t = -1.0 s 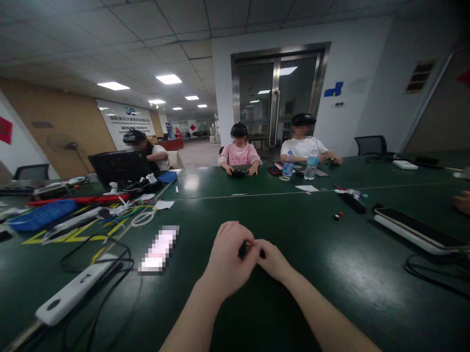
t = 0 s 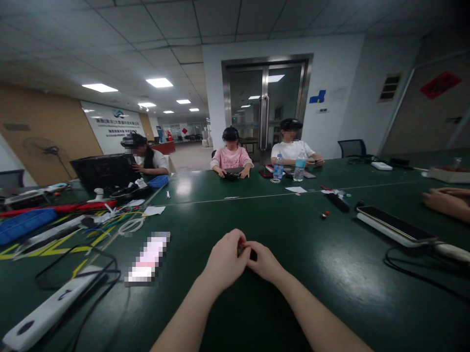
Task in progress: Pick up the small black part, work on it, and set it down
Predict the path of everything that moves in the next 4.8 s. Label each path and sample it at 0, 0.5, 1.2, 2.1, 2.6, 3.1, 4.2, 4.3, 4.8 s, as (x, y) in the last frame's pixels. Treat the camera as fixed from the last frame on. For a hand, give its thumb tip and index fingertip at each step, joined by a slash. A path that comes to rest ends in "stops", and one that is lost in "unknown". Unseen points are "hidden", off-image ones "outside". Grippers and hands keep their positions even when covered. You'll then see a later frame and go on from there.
small black device: (248, 252) (236, 252) stops
tiny metallic insert: hidden hidden (244, 244) (256, 234) (257, 232) hidden hidden hidden hidden
left hand: (247, 250)/(247, 245) (236, 259)/(237, 245) stops
right hand: (243, 260)/(240, 248) (241, 260)/(238, 250) (247, 249)/(245, 243) (258, 237)/(257, 232) (259, 237)/(258, 229) (244, 256)/(241, 250) (245, 259)/(240, 249) stops

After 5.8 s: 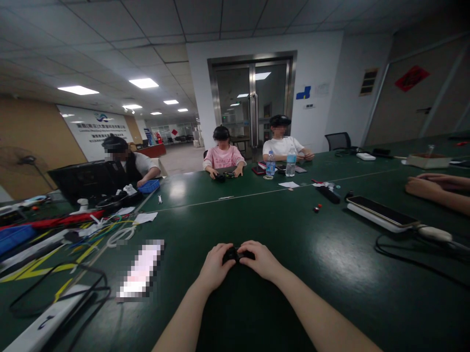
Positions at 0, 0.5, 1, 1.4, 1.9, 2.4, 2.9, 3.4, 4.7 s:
tiny metallic insert: hidden (242, 247) (246, 240) (248, 237) (251, 235) (240, 249) (239, 252) stops
right hand: (243, 260)/(239, 254) (245, 252)/(242, 246) (249, 246)/(246, 238) (252, 242)/(249, 235) (254, 240)/(251, 232) (244, 254)/(241, 248) (242, 260)/(237, 253) (259, 232)/(254, 230) (258, 235)/(254, 232)

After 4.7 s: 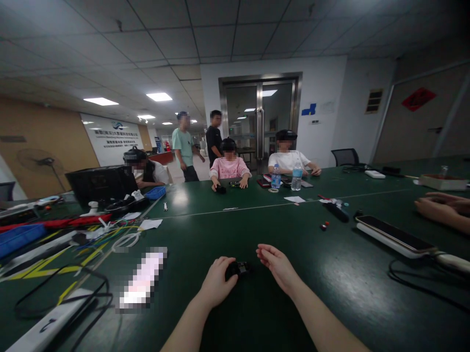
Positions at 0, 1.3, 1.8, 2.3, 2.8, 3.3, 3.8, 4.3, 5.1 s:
tiny metallic insert: (242, 268) (242, 268) (244, 266) (245, 263) (246, 261) (252, 252) (256, 249) (258, 248) (244, 264)
right hand: (263, 250)/(259, 246) (260, 252)/(256, 249) (246, 277)/(242, 268) (247, 276)/(243, 269) (250, 264)/(248, 259) (256, 256)/(253, 250) (260, 252)/(257, 246) (261, 250)/(258, 244) (248, 271)/(245, 264)

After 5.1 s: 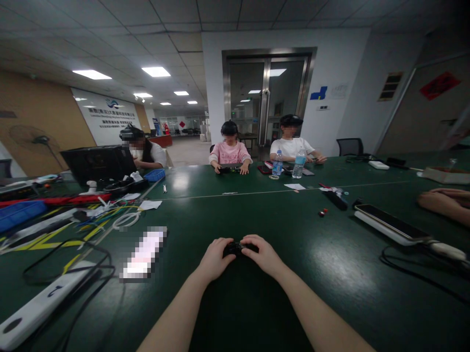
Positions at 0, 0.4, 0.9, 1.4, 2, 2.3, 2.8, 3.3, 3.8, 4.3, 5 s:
tiny metallic insert: (241, 244) (240, 245) (240, 246) (240, 246) (240, 246) (240, 246) (240, 246) (240, 246) (240, 246) (244, 241) (250, 235)
right hand: (245, 251)/(242, 244) (243, 257)/(240, 247) (257, 237)/(254, 230) (259, 235)/(256, 229) (257, 233)/(254, 228) (257, 233)/(254, 227) (257, 233)/(254, 227) (257, 233)/(254, 228) (248, 245)/(245, 238) (242, 254)/(239, 248) (252, 237)/(250, 232)

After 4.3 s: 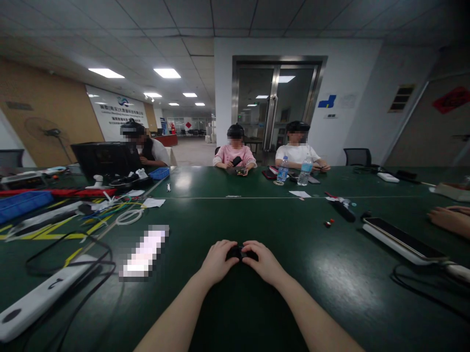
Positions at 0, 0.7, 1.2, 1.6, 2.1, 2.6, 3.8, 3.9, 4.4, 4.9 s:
tiny metallic insert: (247, 247) (254, 241) (257, 237) (259, 236) (254, 239) (243, 251) stops
right hand: (245, 260)/(243, 254) (257, 243)/(255, 237) (261, 240)/(258, 234) (264, 238)/(261, 231) (258, 243)/(255, 237) (247, 257)/(244, 250) (252, 250)/(248, 243) (255, 245)/(250, 241) (258, 244)/(252, 240) (259, 244)/(252, 241)

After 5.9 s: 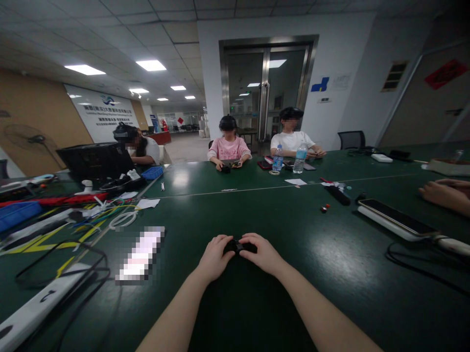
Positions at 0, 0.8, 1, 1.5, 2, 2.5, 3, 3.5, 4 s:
tiny metallic insert: (239, 245) (244, 239) (246, 235) (249, 231) stops
right hand: (244, 251)/(240, 242) (247, 242)/(245, 236) (249, 239)/(247, 233) (253, 235)/(250, 227) stops

